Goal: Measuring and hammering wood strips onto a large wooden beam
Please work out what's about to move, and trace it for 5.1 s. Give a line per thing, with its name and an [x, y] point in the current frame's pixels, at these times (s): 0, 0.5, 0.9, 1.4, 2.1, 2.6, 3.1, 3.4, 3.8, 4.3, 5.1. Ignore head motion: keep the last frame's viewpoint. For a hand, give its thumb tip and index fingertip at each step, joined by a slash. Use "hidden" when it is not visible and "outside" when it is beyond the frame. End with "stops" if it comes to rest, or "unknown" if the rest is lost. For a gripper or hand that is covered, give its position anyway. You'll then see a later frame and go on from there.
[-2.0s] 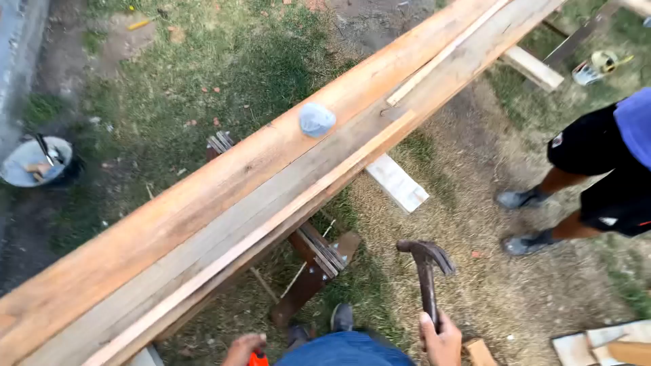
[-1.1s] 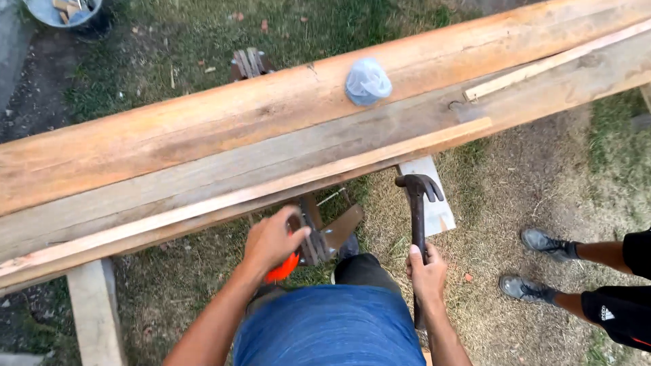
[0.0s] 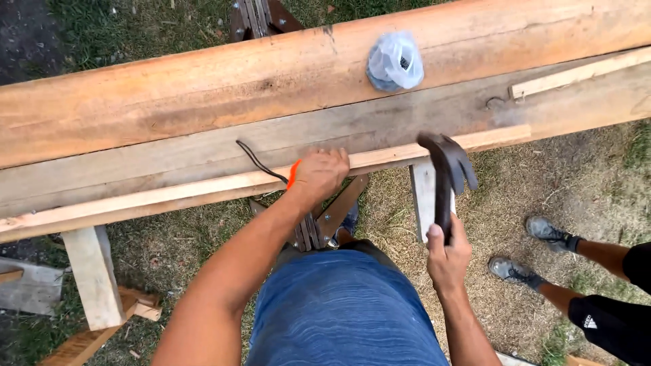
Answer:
dark claw hammer: [444, 191] [449, 213] [446, 209] [435, 204] [492, 67] [506, 11] [489, 11] [489, 11] [489, 11] [489, 11] outside
orange tape measure: [295, 175] [295, 175] [295, 175] [298, 173] [362, 241] [411, 292] [435, 265] [495, 271] [532, 256] [481, 186] [515, 63]
left hand: [340, 168]/[341, 155] [344, 165]/[347, 157] [343, 167]/[352, 151] [343, 166]/[352, 151] [362, 192]/[359, 165] [408, 256]/[396, 250] [437, 235]/[437, 238] [486, 236]/[484, 239] [522, 224]/[512, 222] [469, 163]/[466, 165] [515, 44]/[502, 35]
right hand: [435, 226]/[441, 212] [435, 241]/[432, 236] [430, 238]/[433, 229] [420, 233]/[432, 220] [530, 103]/[544, 84] [553, 35]/[560, 16] [497, 140]/[494, 119] [503, 145]/[491, 124] [524, 144]/[513, 124] [518, 144]/[506, 123] [547, 26]/[544, 10]

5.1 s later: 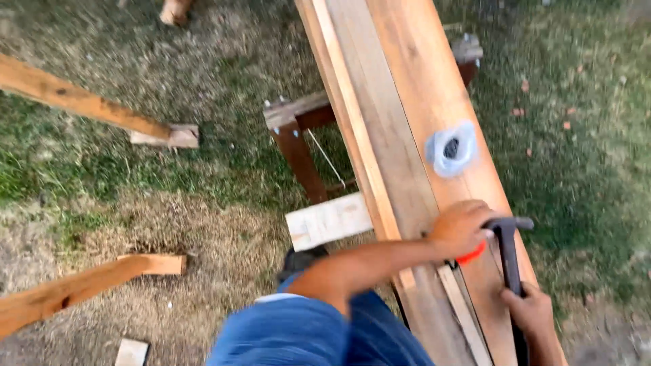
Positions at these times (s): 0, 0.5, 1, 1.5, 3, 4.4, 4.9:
dark claw hammer: [513, 280] [513, 298] [444, 333] outside [363, 201] [357, 191] [373, 192]
orange tape measure: [470, 252] [456, 223] stops
left hand: [488, 235]/[493, 225] [398, 270]/[399, 259] [385, 221]/[391, 219] [391, 229]/[390, 227] [425, 199]/[419, 207] [422, 224]/[416, 218] [417, 223]/[409, 218]
right hand: [502, 294]/[514, 291] [481, 290]/[490, 275] [423, 313]/[439, 290] [467, 361]/[471, 352] [332, 191]/[334, 178] [333, 178]/[337, 166] [347, 179]/[345, 166]

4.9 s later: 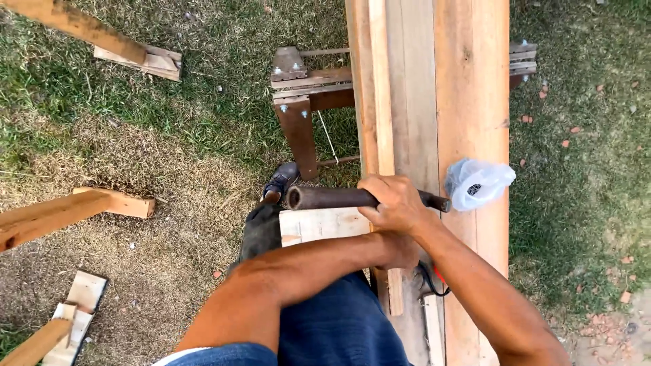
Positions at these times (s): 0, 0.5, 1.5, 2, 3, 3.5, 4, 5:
dark claw hammer: [371, 198] [460, 202] [523, 271] [484, 296] [454, 280] [446, 274] [427, 254] [432, 251]
left hand: [413, 253]/[405, 244] [410, 278]/[404, 271] [389, 244]/[381, 243] [396, 245]/[386, 241] [396, 244]/[387, 240] [393, 245]/[382, 244] stops
right hand: [356, 204]/[357, 190] [421, 193]/[428, 201] [507, 264]/[498, 244] [498, 310]/[483, 287] [436, 302]/[441, 281] [436, 276]/[434, 278] [422, 259]/[423, 243] [425, 261]/[433, 241]

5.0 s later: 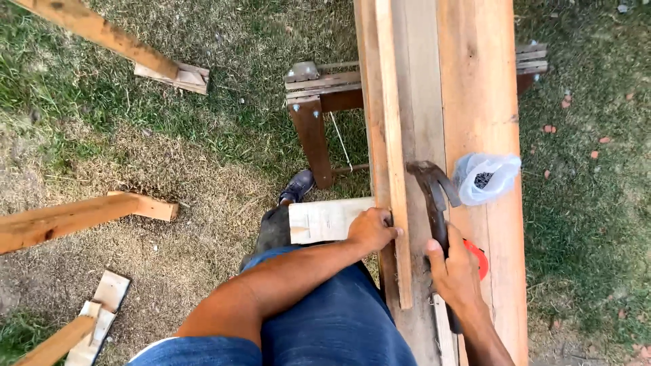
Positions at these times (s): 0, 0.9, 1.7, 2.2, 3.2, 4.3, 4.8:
dark claw hammer: [439, 234] [436, 241] [437, 247] [469, 248] [491, 201] [488, 201] [482, 207]
right hand: [432, 242]/[442, 225] [431, 246]/[434, 233] [427, 256]/[437, 260] [458, 255]/[467, 232] [485, 201]/[459, 194] [481, 201]/[454, 190] [455, 220]/[447, 193]

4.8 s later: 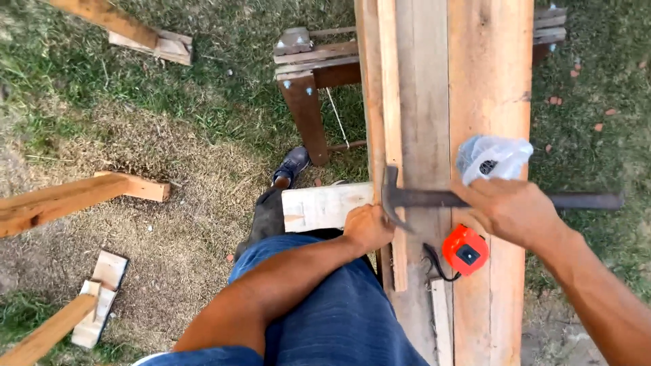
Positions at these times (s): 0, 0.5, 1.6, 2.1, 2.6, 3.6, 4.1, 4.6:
dark claw hammer: [488, 200] [465, 227] [454, 193] [461, 209] [488, 226] [533, 313] [500, 337] outside
thin pale wood strip: [442, 333] [442, 333] [442, 333] [442, 333] [442, 333] [442, 333] [442, 333] outside
left hand: [392, 220]/[386, 227] [394, 216]/[387, 219] [399, 219]/[389, 228] [397, 216]/[387, 223] [399, 213]/[394, 224] [400, 217]/[384, 221] [412, 288]/[417, 280] [428, 302]/[452, 315]
right hand: [459, 213]/[452, 184] [456, 236]/[457, 211] [448, 203]/[459, 183] [470, 216]/[478, 200] [478, 220]/[492, 212] [521, 309]/[538, 310] [483, 335]/[506, 337] outside

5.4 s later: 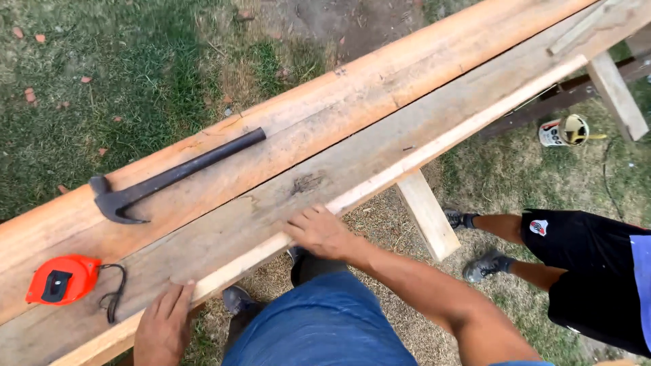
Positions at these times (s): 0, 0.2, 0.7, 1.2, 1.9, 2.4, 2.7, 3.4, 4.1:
thin pale wood strip: [392, 174] [399, 176] [383, 170] [251, 253] [345, 181] [316, 206] [294, 221] [291, 226] [280, 238]
left hand: [185, 319]/[189, 284] [177, 317]/[184, 285] [174, 322]/[180, 282] [152, 328]/[134, 307] [162, 316]/[158, 297] [165, 320]/[160, 303] [163, 326]/[152, 304] [154, 325]/[152, 308] [86, 318]/[43, 313]
right hand: [293, 233]/[279, 222] [288, 243]/[284, 228] [279, 245]/[275, 227] [297, 236]/[286, 222] [295, 231]/[287, 217] [306, 234]/[295, 218] [304, 232]/[297, 219] [309, 235]/[300, 218] [306, 238]/[297, 208]

